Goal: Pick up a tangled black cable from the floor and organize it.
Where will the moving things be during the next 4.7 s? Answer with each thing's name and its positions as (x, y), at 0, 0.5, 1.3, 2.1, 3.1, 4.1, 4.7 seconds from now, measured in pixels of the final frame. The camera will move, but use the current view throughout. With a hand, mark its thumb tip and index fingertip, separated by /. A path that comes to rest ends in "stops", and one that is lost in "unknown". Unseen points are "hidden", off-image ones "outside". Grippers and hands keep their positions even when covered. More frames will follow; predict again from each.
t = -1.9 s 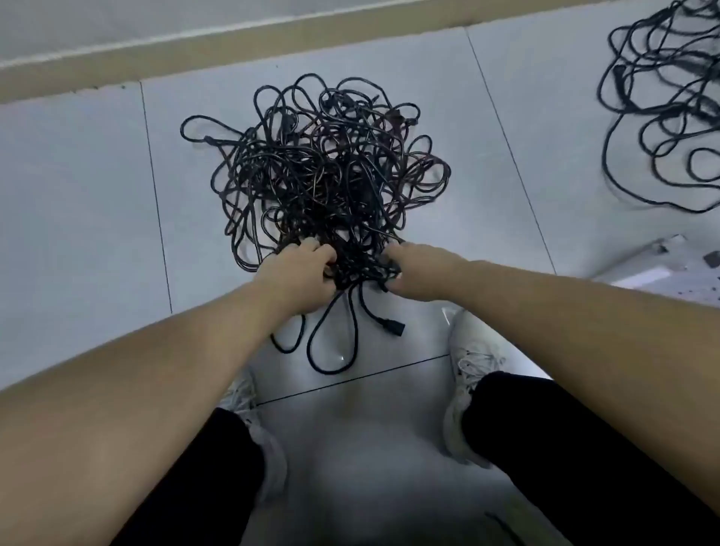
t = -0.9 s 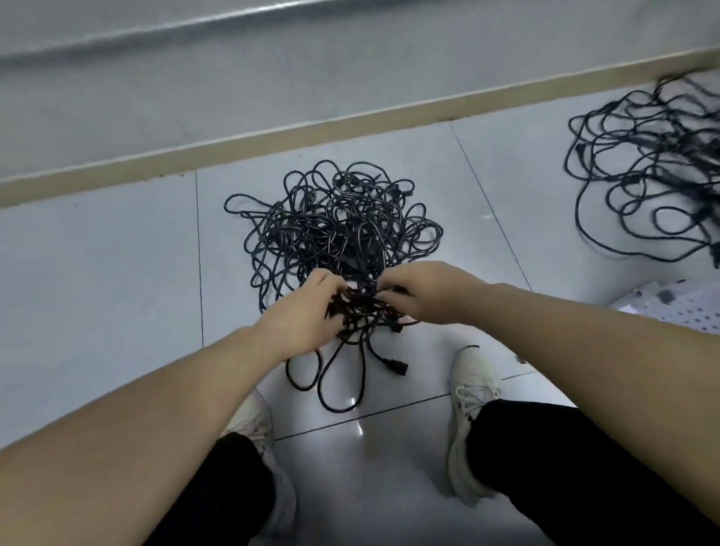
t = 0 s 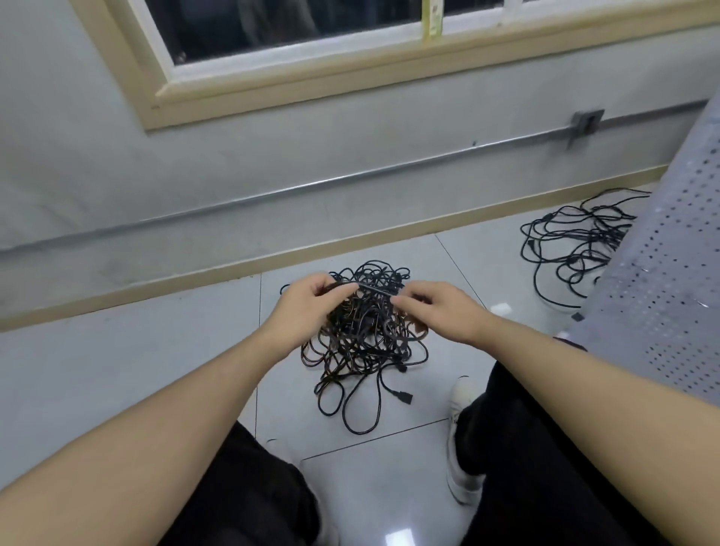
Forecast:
black power cable: (374, 289) (338, 274) (343, 289) (289, 285) (266, 290) (230, 285) (237, 294)
left hand: (356, 284)/(336, 302) (315, 244)/(324, 264) (329, 256)/(332, 248) (280, 300)/(268, 292) (272, 293)/(266, 265) (211, 283)/(234, 300) (215, 302)/(201, 325)
right hand: (392, 299)/(402, 315) (356, 257)/(348, 279) (340, 291)/(343, 302) (325, 287)/(337, 292) (287, 291)/(306, 288) (264, 270)/(286, 277) (297, 312)/(325, 309)

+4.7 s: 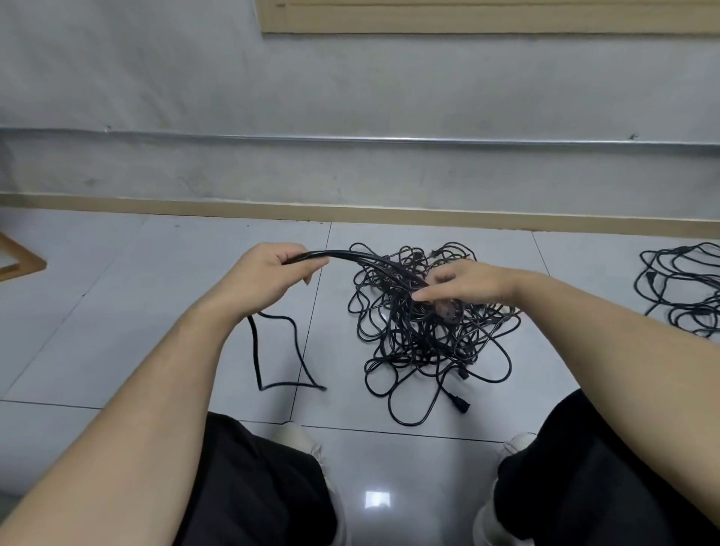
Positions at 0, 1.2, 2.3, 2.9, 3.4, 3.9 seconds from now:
black power cable: (349, 256) (341, 252) (346, 275) (370, 244) (357, 248) (370, 240)
left hand: (324, 258)/(303, 281) (300, 247)/(296, 252) (295, 267)/(306, 267) (367, 254)/(360, 262) (323, 251)/(318, 262) (331, 237)/(341, 230)
right hand: (408, 296)/(441, 301) (406, 283)/(425, 296) (422, 281)/(441, 300) (376, 254)/(394, 269) (420, 268)/(431, 280) (410, 234)/(409, 243)

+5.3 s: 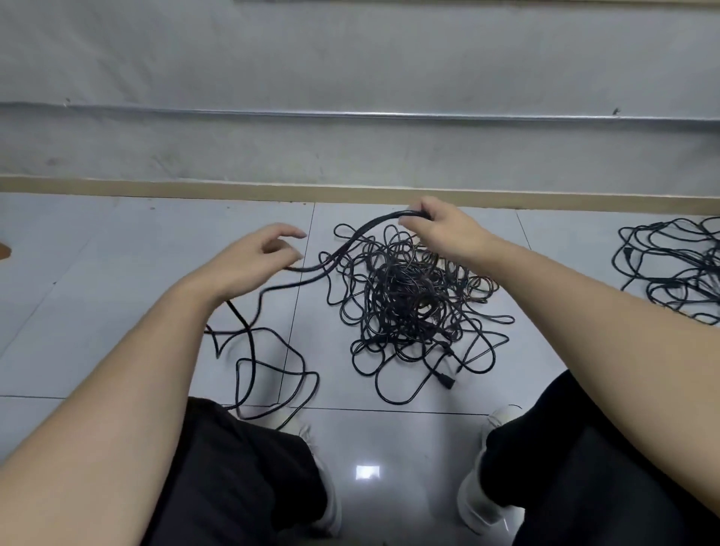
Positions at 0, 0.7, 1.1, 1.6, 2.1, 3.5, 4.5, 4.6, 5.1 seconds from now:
black power cable: (343, 248) (370, 261) (355, 245) (389, 253) (384, 260) (389, 266) (360, 236) (354, 230) (344, 224)
left hand: (295, 254)/(308, 239) (357, 239)/(331, 260) (312, 238)/(306, 256) (387, 252)/(369, 261) (361, 242)/(350, 256) (373, 246)/(361, 265) (331, 193)/(330, 218) (320, 189)/(320, 213) (304, 183)/(307, 208)
right hand: (400, 217)/(406, 225) (379, 304)/(386, 304) (413, 234)/(407, 229) (380, 262)/(378, 247) (389, 290)/(388, 289) (450, 256)/(448, 260) (410, 293)/(405, 296) (419, 290)/(408, 302) (396, 290)/(392, 262)

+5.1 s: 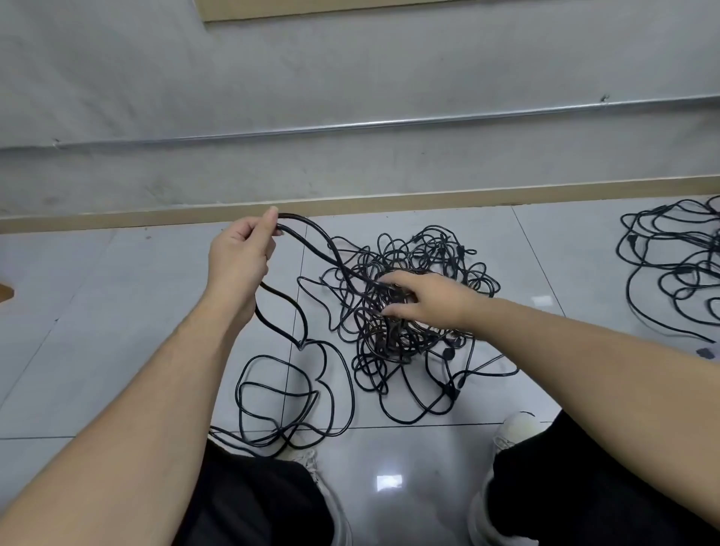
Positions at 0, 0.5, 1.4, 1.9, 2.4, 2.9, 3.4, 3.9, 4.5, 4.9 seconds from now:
black power cable: (321, 245) (331, 232) (322, 266) (315, 240) (249, 278) (313, 282) (312, 296) (330, 250) (342, 262) (357, 250)
left hand: (273, 209)/(279, 233) (303, 209)/(307, 233) (339, 284)/(338, 287) (275, 231)/(270, 254) (198, 283)/(187, 260) (304, 252)/(299, 264) (284, 267)/(293, 282) (278, 228)/(283, 245) (346, 248)/(361, 271) (336, 238)/(341, 268)
right hand: (382, 308)/(377, 278) (359, 316)/(389, 269) (329, 263)/(338, 267) (331, 278)/(335, 298) (310, 304)/(312, 309) (312, 302)/(329, 298) (349, 289)/(356, 299) (381, 324)/(396, 328) (341, 254)/(340, 272) (372, 259)/(380, 277)

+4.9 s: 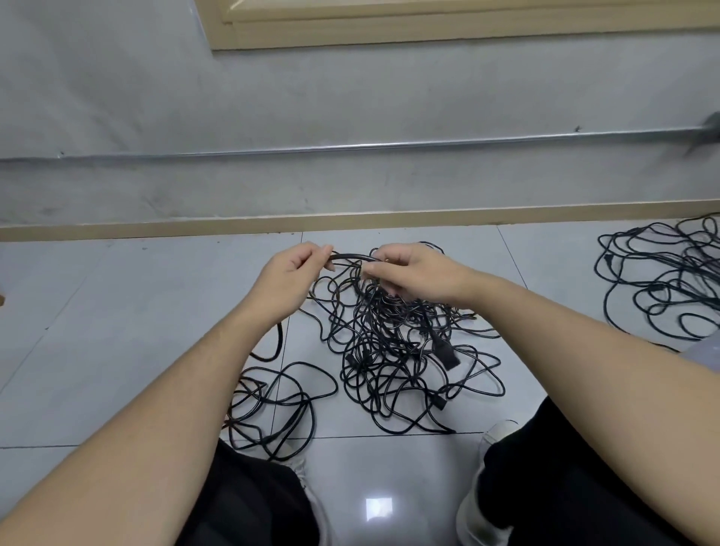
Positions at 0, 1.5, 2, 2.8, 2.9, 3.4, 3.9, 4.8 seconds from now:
black power cable: (349, 257) (451, 257) (444, 254) (340, 247) (333, 247) (366, 254) (421, 239) (430, 246)
left hand: (329, 246)/(334, 273) (457, 253)/(462, 273) (440, 261)/(454, 278) (326, 204)/(341, 203) (313, 204)/(328, 201) (362, 217)/(379, 231) (431, 255)/(426, 256) (427, 253)/(428, 280)
right hand: (362, 264)/(368, 281) (468, 192)/(465, 201) (486, 200)/(450, 215) (394, 300)/(409, 314) (396, 298)/(418, 309) (452, 260)/(467, 275) (436, 206)/(444, 226) (451, 199)/(468, 215)

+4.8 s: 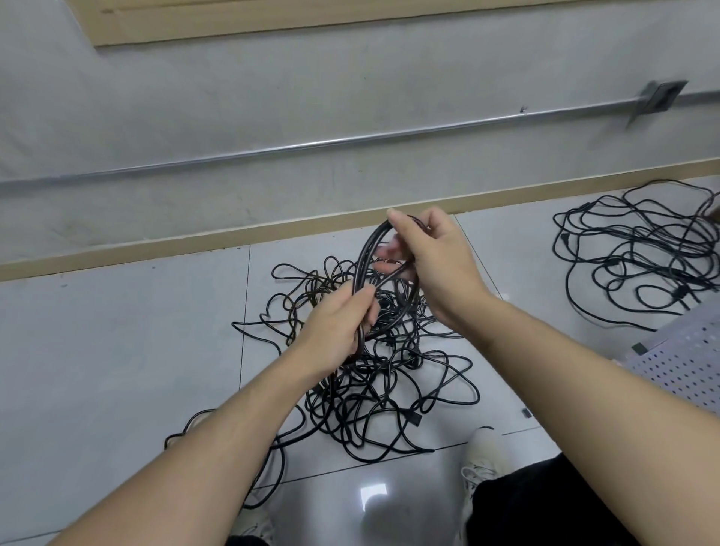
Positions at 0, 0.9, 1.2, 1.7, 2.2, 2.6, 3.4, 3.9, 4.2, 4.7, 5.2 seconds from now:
black power cable: (371, 276) (315, 269) (284, 277) (266, 287) (356, 288) (344, 283) (364, 285) (379, 291) (378, 292) (320, 268) (235, 259)
left hand: (369, 284)/(374, 318) (335, 262)/(344, 242) (283, 244)/(293, 233) (269, 258)/(277, 260) (347, 262)/(373, 305) (351, 278)/(345, 322) (371, 291)/(374, 341) (399, 313)/(419, 329) (403, 310)/(408, 332) (340, 251)/(360, 244) (240, 240)/(254, 230)
right hand: (389, 216)/(411, 234) (341, 330)/(329, 339) (321, 373)/(343, 370) (358, 275)/(351, 298) (355, 255)/(391, 268) (364, 281)/(402, 298) (374, 232)/(401, 224) (392, 222)/(407, 217) (398, 215)/(410, 211) (354, 327)/(335, 338) (344, 341)/(367, 345)

